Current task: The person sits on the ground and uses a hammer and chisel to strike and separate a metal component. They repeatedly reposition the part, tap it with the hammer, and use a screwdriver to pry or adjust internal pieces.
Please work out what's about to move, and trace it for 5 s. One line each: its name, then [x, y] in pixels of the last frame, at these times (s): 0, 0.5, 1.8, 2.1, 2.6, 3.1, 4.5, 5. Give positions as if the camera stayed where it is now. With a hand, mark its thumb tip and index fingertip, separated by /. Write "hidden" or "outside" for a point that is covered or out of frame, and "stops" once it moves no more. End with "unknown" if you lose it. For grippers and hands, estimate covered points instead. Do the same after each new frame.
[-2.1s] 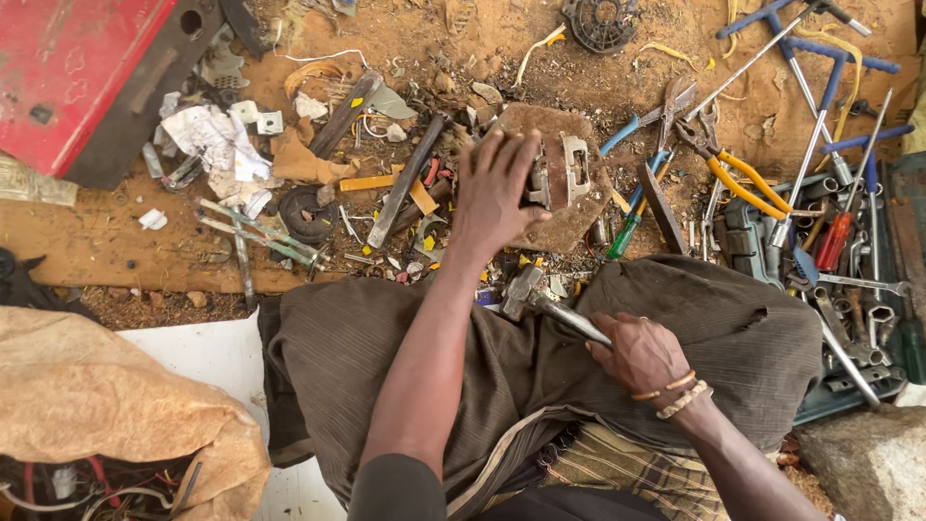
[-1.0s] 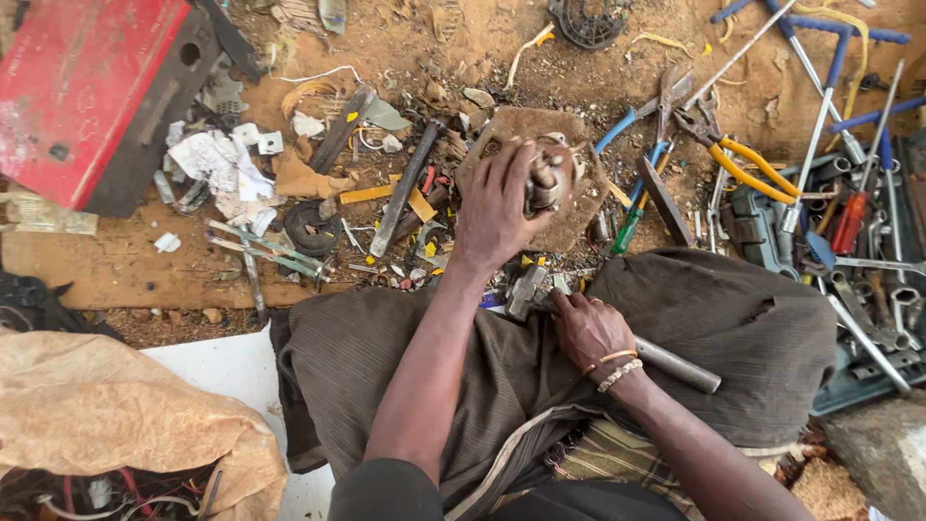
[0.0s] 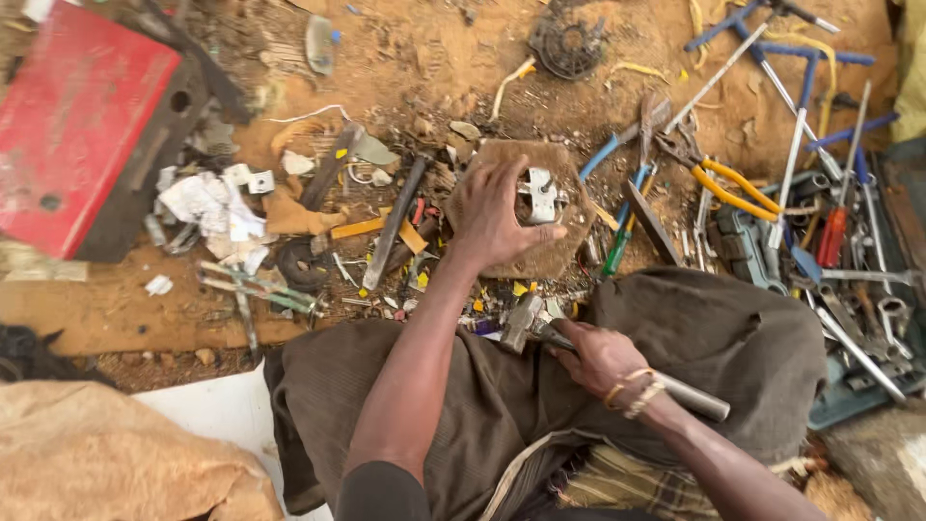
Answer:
metal-handled hammer: [600, 357] [690, 295] [568, 392] [574, 385] [563, 388] [865, 418] [713, 251] [790, 241]
small electric motor with windings and shaft: [537, 201] [542, 213] [528, 206] [528, 206] [547, 208] stops
silver motor end bracket: [540, 195] [546, 208] [459, 170] [395, 176] [379, 186] stops
left hand: [560, 240]/[523, 159] [567, 253]/[537, 170] [410, 165]/[457, 155] [444, 175]/[415, 161] [566, 239]/[526, 170] [574, 238]/[535, 172] [565, 236]/[530, 166] [567, 240]/[529, 165]
right hand: [557, 354]/[557, 323] [682, 302]/[671, 289] [533, 352]/[531, 357] [558, 389]/[559, 372] [553, 373]/[546, 382] [798, 425]/[763, 381] [711, 297]/[682, 291] [759, 290]/[721, 288]

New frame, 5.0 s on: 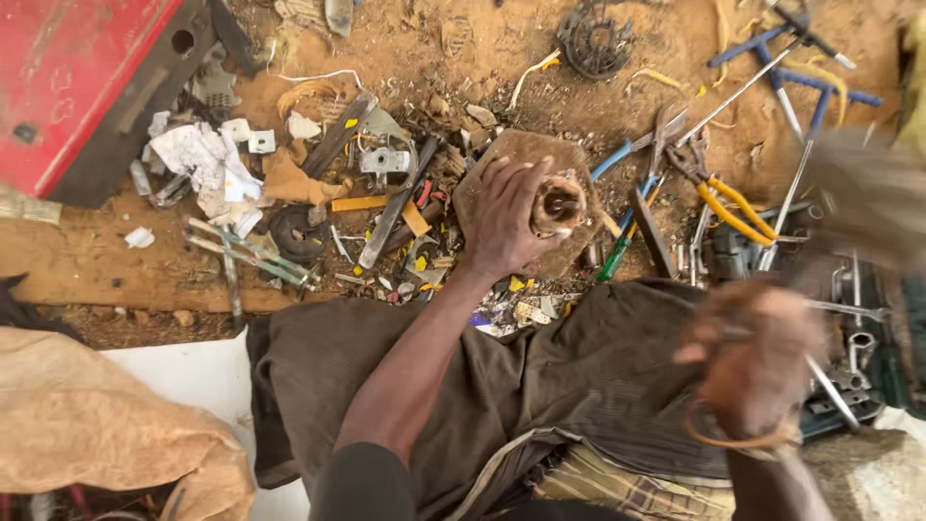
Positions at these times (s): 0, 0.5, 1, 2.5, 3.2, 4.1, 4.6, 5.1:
metal-handled hammer: [803, 268] [831, 300] [819, 312] [559, 391] [559, 391] [558, 384] [554, 372] [574, 385]
small electric motor with windings and shaft: [557, 205] [554, 203] [558, 206] [567, 221] [555, 226] [482, 196] [515, 202] [541, 202]
left hand: [567, 239]/[542, 159] [566, 239]/[540, 159] [568, 239]/[546, 167] [545, 216]/[568, 200] [554, 225]/[561, 197] [494, 240]/[473, 163] [530, 237]/[492, 161] [549, 238]/[520, 168]
right hand: [755, 311]/[718, 305] [776, 318]/[732, 305] [743, 322]/[699, 310] [556, 255]/[573, 231] [578, 253]/[559, 250] [547, 420]/[566, 360] [539, 336]/[533, 334] [544, 334]/[533, 338]

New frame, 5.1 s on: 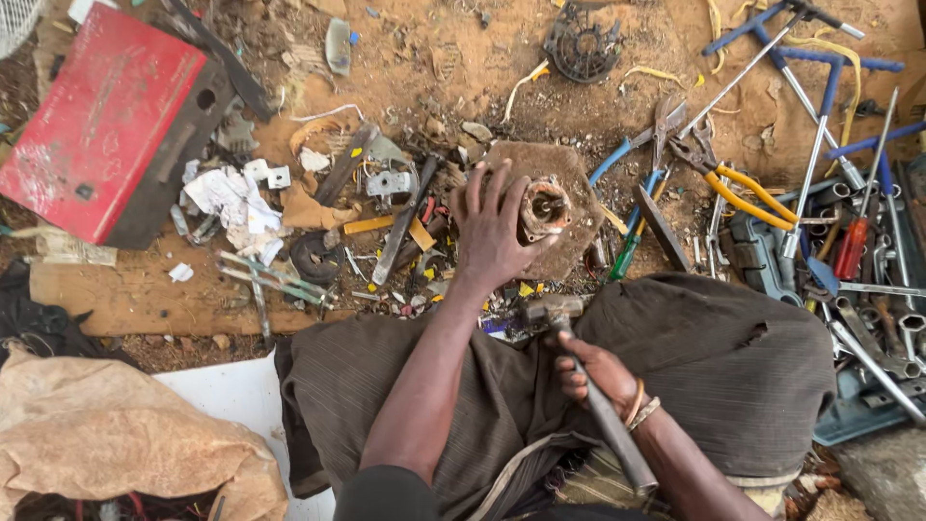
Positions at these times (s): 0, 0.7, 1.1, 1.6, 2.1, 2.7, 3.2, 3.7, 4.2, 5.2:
metal-handled hammer: [592, 388] [611, 269] [693, 278] [779, 301] [659, 358] [593, 300] [608, 313] [612, 403] [611, 344] [783, 277]
left hand: [556, 243]/[520, 178] [561, 249]/[524, 176] [564, 249]/[526, 182] [563, 256]/[529, 185] [564, 246]/[531, 180] [562, 258]/[528, 184] [558, 259]/[516, 180] [563, 246]/[537, 186] [450, 191]/[415, 139] [394, 163]/[374, 137]
right hand: [560, 339]/[551, 343] [618, 278]/[608, 276] [649, 290]/[631, 282] [681, 304]/[657, 303] [665, 329]/[642, 350] [603, 279]/[585, 299] [604, 300]/[599, 316] [594, 356]/[591, 377] [586, 328]/[599, 331] [769, 269]/[758, 272]

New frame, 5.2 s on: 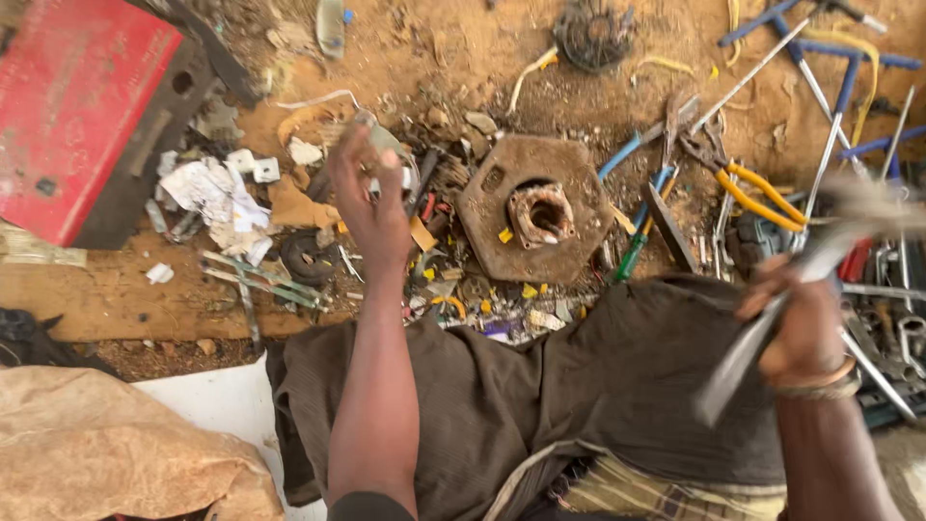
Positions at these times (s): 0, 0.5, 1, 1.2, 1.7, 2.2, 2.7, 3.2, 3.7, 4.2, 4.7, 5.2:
metal-handled hammer: [793, 282] [742, 319] [659, 347] [731, 273] [688, 195] [617, 418] [592, 400] [593, 402] [590, 400] [588, 395] [588, 391] [587, 406]
small electric motor with windings and shaft: [541, 214] [541, 214] [541, 214] [541, 214] [541, 214] [552, 218] [558, 204] [508, 184] [485, 182] [401, 250] [448, 241] [500, 254]
left hand: [394, 160]/[372, 129] [327, 163]/[324, 143] [302, 162]/[307, 135] [321, 155]/[326, 131] [408, 158]/[402, 131] [580, 258]/[554, 186] [590, 242]/[558, 177] [500, 171]/[484, 148] [462, 165]/[455, 160] [368, 231]/[372, 222] [403, 225]/[422, 216] [458, 241]/[480, 223]
right hand: [777, 272]/[765, 275] [718, 305]/[716, 302] [630, 337]/[637, 334] [705, 266]/[717, 268] [653, 220]/[664, 205] [593, 401]/[593, 391] [566, 387]/[569, 382] [563, 383]/[570, 382] [563, 379]/[569, 379] [558, 373]/[565, 375] [570, 355]/[564, 362] [594, 322]/[617, 275]

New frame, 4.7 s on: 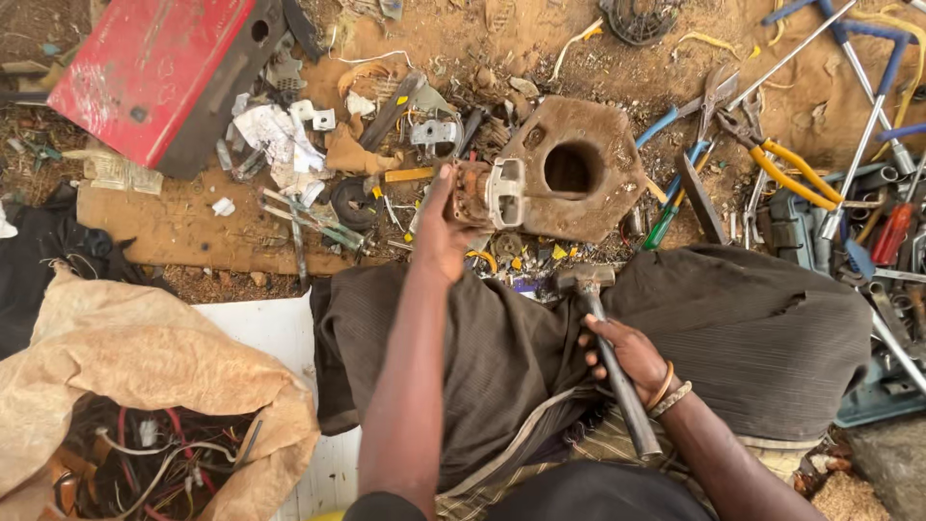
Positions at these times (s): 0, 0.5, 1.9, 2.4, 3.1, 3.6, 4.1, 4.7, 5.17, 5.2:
metal-handled hammer: [608, 355] [607, 361] [607, 361] [607, 361] [779, 293] [858, 152] [833, 155] [717, 247] [751, 249] [771, 232]
small electric motor with windings and shaft: [485, 194] [535, 206] [597, 171] [601, 169] [612, 177] [608, 174] [612, 176] [610, 173] stops
left hand: [443, 177]/[460, 176] [493, 195]/[514, 184] [616, 214]/[617, 149] [626, 198]/[633, 122] [618, 220]/[640, 138] [627, 215]/[644, 143] [615, 217]/[638, 147] stops
right hand: [592, 321]/[585, 329] [620, 274]/[645, 234] [629, 123]/[643, 107] [609, 365]/[629, 331] [765, 311]/[742, 280] [835, 192]/[796, 195] [789, 167]/[742, 209] [728, 216]/[706, 243] [743, 237]/[721, 259] [779, 236]/[744, 250]

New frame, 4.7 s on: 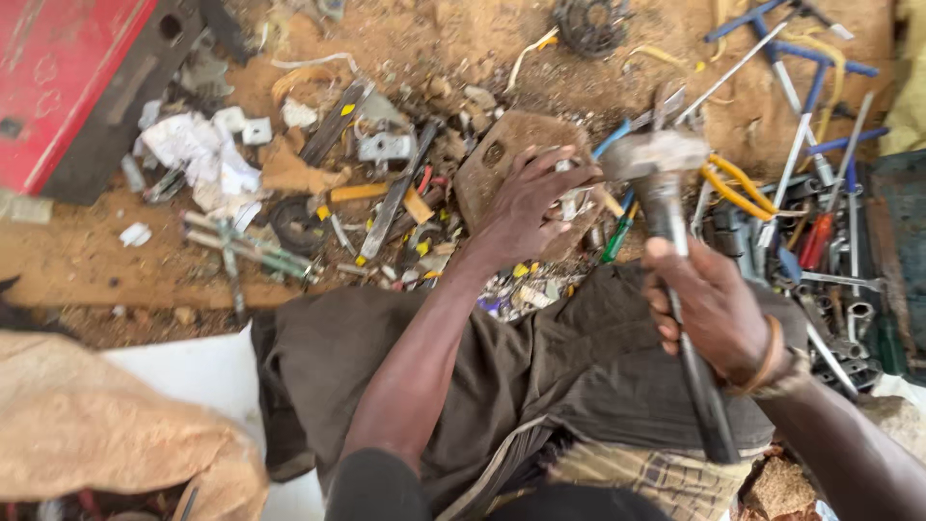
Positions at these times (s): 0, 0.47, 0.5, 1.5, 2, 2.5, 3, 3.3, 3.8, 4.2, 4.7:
metal-handled hammer: [679, 275] [711, 281] [733, 269] [694, 306] [582, 346] [609, 331] stops
small electric motor with windings and shaft: [569, 192] [565, 191] [565, 189] [561, 191] [529, 206] [551, 228] [578, 231] [575, 231] [583, 236] [534, 241] [449, 233]
left hand: [577, 223]/[599, 167] [578, 225]/[598, 169] [573, 226]/[597, 168] [571, 193]/[570, 161] [478, 157]/[480, 144] [497, 180]/[511, 164] [579, 253]/[548, 151] [570, 254]/[555, 155] [546, 213]/[567, 199] [532, 245]/[508, 196] [464, 255]/[438, 193]
right hand: [684, 239]/[663, 263] [700, 262]/[679, 281] [736, 265]/[702, 275] [685, 292]/[662, 306] [578, 354]/[582, 327] [529, 267]/[594, 203] [570, 276]/[606, 215] [596, 271]/[587, 219] [633, 251]/[573, 236] [529, 294]/[567, 232] [533, 238]/[548, 197]

